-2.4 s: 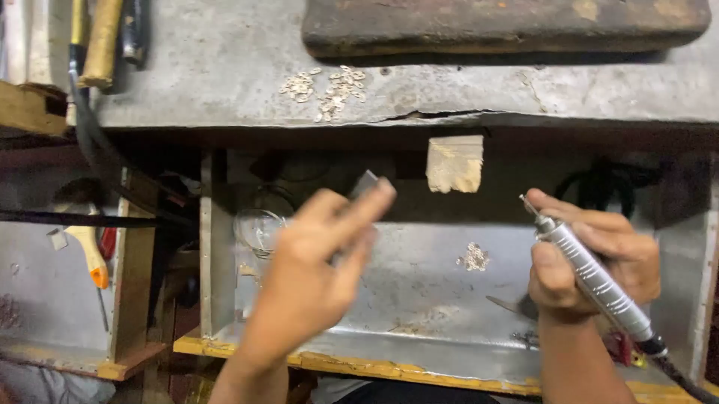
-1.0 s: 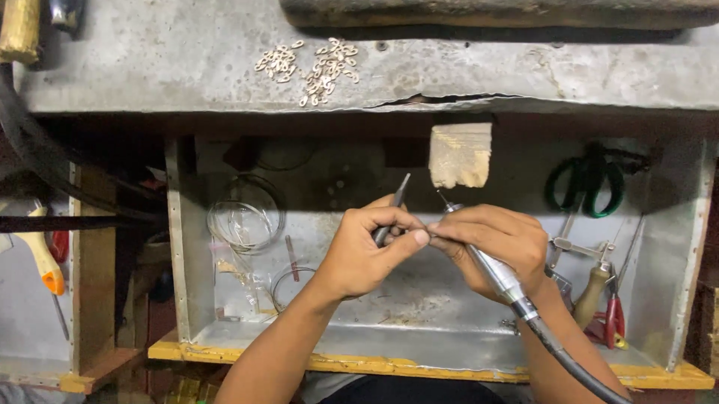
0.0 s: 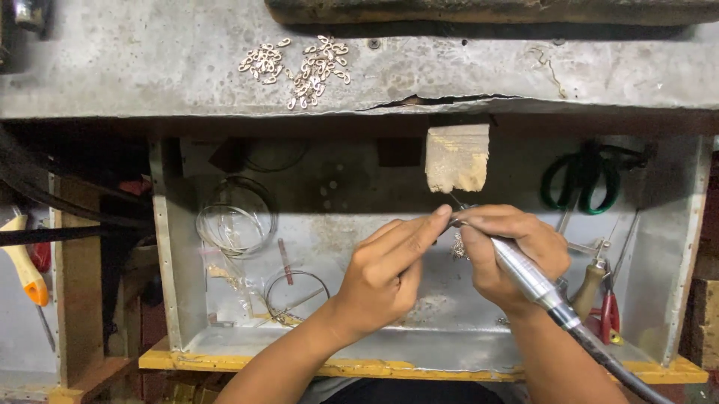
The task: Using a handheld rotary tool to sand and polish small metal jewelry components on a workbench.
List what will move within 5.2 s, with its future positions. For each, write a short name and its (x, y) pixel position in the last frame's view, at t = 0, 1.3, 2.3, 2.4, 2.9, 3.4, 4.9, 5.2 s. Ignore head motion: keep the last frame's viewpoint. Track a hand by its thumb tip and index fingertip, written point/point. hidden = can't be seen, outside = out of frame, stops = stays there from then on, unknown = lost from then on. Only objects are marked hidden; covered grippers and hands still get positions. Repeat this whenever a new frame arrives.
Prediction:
silver rotary tool handpiece: (521, 269) (523, 264) (513, 268) (514, 268) (512, 268) (513, 269) (576, 291) (589, 294)
dark metal tweezers: (433, 236) hidden hidden hidden hidden hidden (307, 194) (234, 201)
small metal jewelry link: (455, 221) (459, 226) (438, 175) (439, 175) (442, 174) (442, 175) hidden hidden
left hand: (410, 242)/(444, 217) (408, 240)/(448, 224) (399, 200)/(432, 162) (399, 200)/(432, 162) (396, 199)/(434, 164) (391, 198)/(434, 164) (319, 174)/(330, 93) (248, 184)/(253, 78)
right hand: (462, 224)/(471, 223) (461, 228)/(478, 214) (444, 229)/(495, 214) (447, 227)/(494, 214) (446, 222)/(492, 215) (445, 219)/(491, 217) (526, 234)/(561, 238) (531, 241)/(572, 243)

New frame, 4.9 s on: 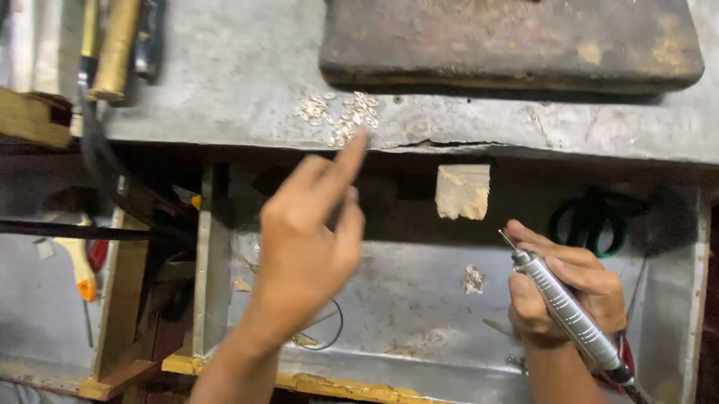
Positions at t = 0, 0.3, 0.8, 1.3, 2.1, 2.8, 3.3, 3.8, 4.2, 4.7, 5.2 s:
silver rotary tool handpiece: (566, 312) (578, 315) (612, 304) (585, 292) (494, 279) (524, 285) (570, 280) (516, 286) (505, 283) (507, 279) (508, 277)
dark metal tweezers: (337, 208) (285, 206) (464, 247) (477, 248) (399, 240) (430, 279) (425, 258) (419, 235) (414, 215) stops
small metal jewelry link: hidden hidden hidden hidden (443, 244) (471, 244) (451, 220) (451, 209) (451, 206) stops
left hand: (348, 193)/(362, 132) (295, 195)/(311, 120) (435, 271)/(449, 270) (454, 268)/(458, 275) (427, 243)/(429, 215) (438, 273)/(463, 238) (431, 247)/(440, 213) (405, 220)/(444, 190) (399, 221)/(444, 192) stops
right hand: (523, 260)/(552, 263) (526, 266)/(562, 268) (567, 267)/(603, 259) (537, 257)/(572, 249) (445, 243)/(447, 244) (471, 246)/(478, 246) (528, 253)/(555, 236) (455, 249)/(496, 236) (462, 253)/(490, 232) (462, 246)/(493, 235) (461, 236)/(491, 232)

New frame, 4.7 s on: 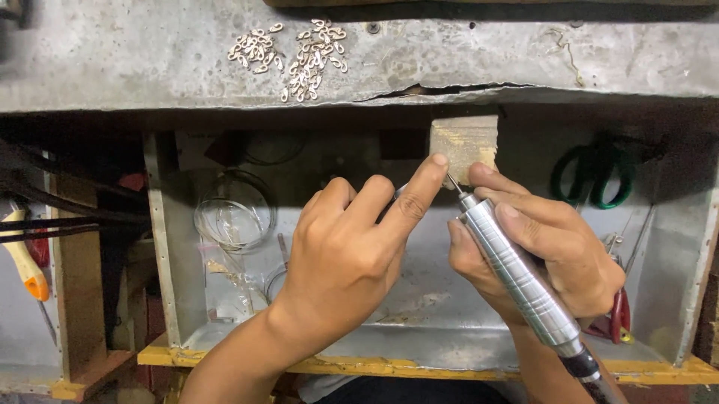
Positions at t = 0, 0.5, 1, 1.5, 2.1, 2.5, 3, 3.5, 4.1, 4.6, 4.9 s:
silver rotary tool handpiece: (518, 272) (520, 271) (539, 277) (538, 278) (649, 278) (674, 259) (631, 253) (502, 275) (523, 270) (525, 274) (557, 278)
dark metal tweezers: (399, 192) (400, 192) (394, 196) (332, 166) (234, 118) (449, 223) (466, 211) (373, 215) (422, 247) (420, 276) hidden
small metal jewelry link: hidden hidden hidden hidden hidden hidden hidden (429, 236) (450, 232) (467, 229) (462, 226)
left hand: (380, 203)/(436, 160) (380, 201)/(438, 159) (379, 205)/(437, 161) (247, 150)/(242, 48) (231, 147)/(268, 62) (444, 238)/(453, 241) (438, 236)/(449, 240) (416, 228)/(419, 231) (419, 254)/(425, 207) (428, 255)/(455, 225) (441, 252)/(447, 221)
right hand: (458, 227)/(502, 219) (457, 215)/(499, 216) (462, 219)/(516, 219) (457, 230)/(508, 225) (591, 238)/(631, 218) (624, 216)/(662, 201) (571, 215)/(607, 201) (435, 238)/(438, 239) (470, 229)/(480, 233) (464, 236)/(476, 231) (508, 235)/(520, 225)

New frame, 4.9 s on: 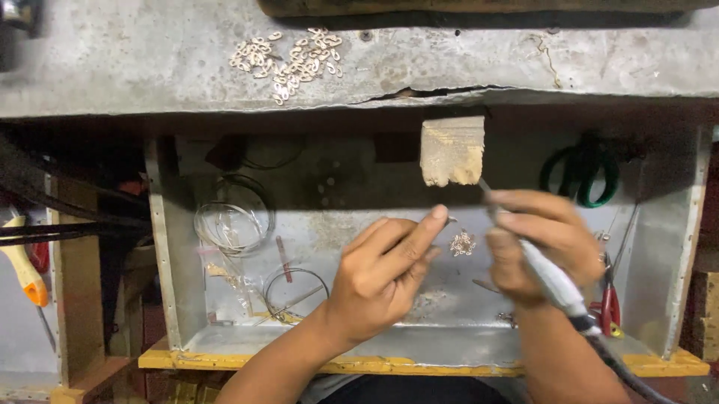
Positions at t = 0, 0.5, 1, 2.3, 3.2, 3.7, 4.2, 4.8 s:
silver rotary tool handpiece: (541, 267) (526, 266) (507, 257) (508, 258) (503, 257) (525, 267) (521, 292) (613, 236)
dark metal tweezers: hidden hidden hidden hidden hidden hidden (276, 130) (423, 221)
small metal jewelry link: (452, 220) (439, 166) (438, 167) (437, 167) (437, 167) (437, 170) hidden hidden
left hand: (433, 245)/(437, 214) (396, 193)/(430, 153) (397, 185)/(429, 155) (396, 188)/(428, 155) (398, 187)/(428, 155) (395, 187)/(428, 156) (272, 178)/(267, 71) (442, 251)/(438, 243)
right hand: (495, 228)/(506, 218) (442, 234)/(503, 208) (450, 220)/(494, 206) (454, 231)/(493, 203) (433, 207)/(483, 209) (457, 225)/(507, 212) (464, 257)/(498, 252) (555, 201)/(586, 198)

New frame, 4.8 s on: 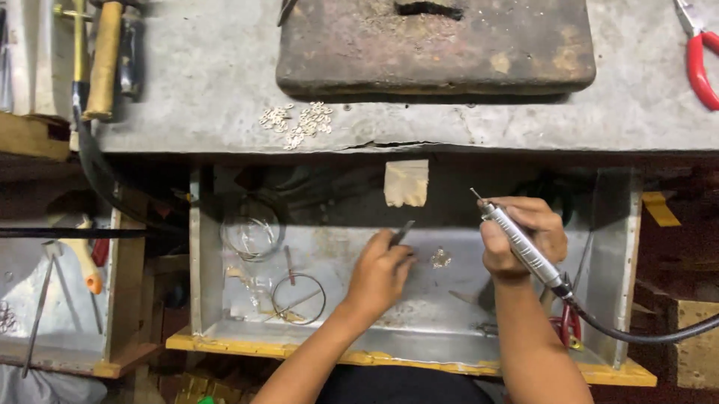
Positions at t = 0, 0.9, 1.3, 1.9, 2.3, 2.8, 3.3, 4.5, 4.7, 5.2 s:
silver rotary tool handpiece: (524, 247) (498, 249) (438, 278) (461, 277) (466, 275) (476, 261) (439, 250) stops
dark metal tweezers: (399, 236) (410, 215) (367, 236) (387, 286) (386, 288) hidden hidden hidden hidden hidden
small metal jewelry link: hidden hidden (395, 260) (419, 245) (422, 243) (388, 196) (393, 191) stops
left hand: (414, 261)/(410, 254) (421, 240)/(426, 241) (393, 265)/(392, 266) (396, 283)/(404, 243) (396, 276)/(409, 245) (371, 223)/(379, 188) (365, 214)/(385, 184) stops
right hand: (482, 220)/(507, 219) (463, 221)/(481, 222) (390, 259)/(393, 262) (423, 250)/(431, 247) (427, 248)/(436, 247) (441, 239)/(464, 223) (396, 223)/(425, 214) stops

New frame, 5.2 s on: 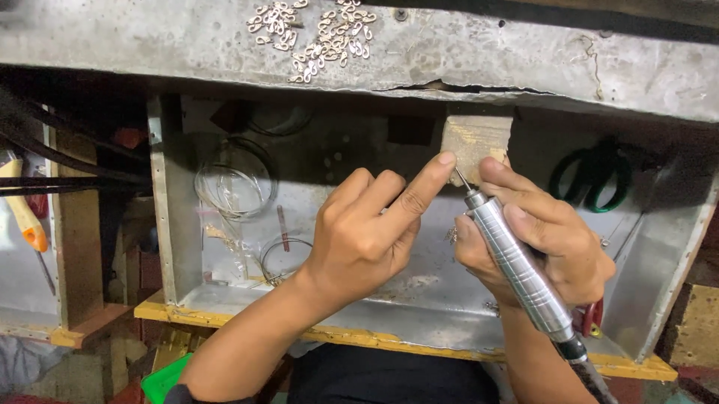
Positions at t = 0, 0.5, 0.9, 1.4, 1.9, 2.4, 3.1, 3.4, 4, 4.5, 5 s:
silver rotary tool handpiece: (519, 267) (529, 275) (561, 279) (632, 274) (605, 273) (508, 294) (530, 295) (533, 296) (535, 296) (580, 306) (530, 270)
dark metal tweezers: hidden hidden (275, 194) (437, 217) (460, 223) (394, 222) (433, 295) (432, 301) (431, 302) (395, 258) hidden
small metal jewelry link: (455, 169) (428, 135) hidden hidden hidden hidden hidden hidden hidden hidden hidden
small metal jewelry link: hidden hidden hidden hidden hidden (444, 256) (477, 250) (480, 250) (481, 252) (454, 192) (454, 166)
left hand: (401, 188)/(444, 160) (397, 179)/(413, 129) (297, 164)/(275, 55) (414, 245)/(424, 247) (428, 242)/(442, 247) (430, 249)/(436, 258) (433, 294)/(466, 246) (435, 289)/(473, 255) (434, 288)/(476, 256) (425, 229)/(441, 185) (413, 192)/(446, 152)
right hand: (452, 218)/(507, 216) (455, 235)/(513, 224) (491, 235)/(534, 227) (586, 239)/(623, 227) (552, 242)/(586, 231) (449, 254)/(451, 257) (480, 251)/(492, 252) (485, 251)/(492, 249) (484, 254)/(495, 253) (549, 293)/(570, 250) (456, 218)/(512, 211)

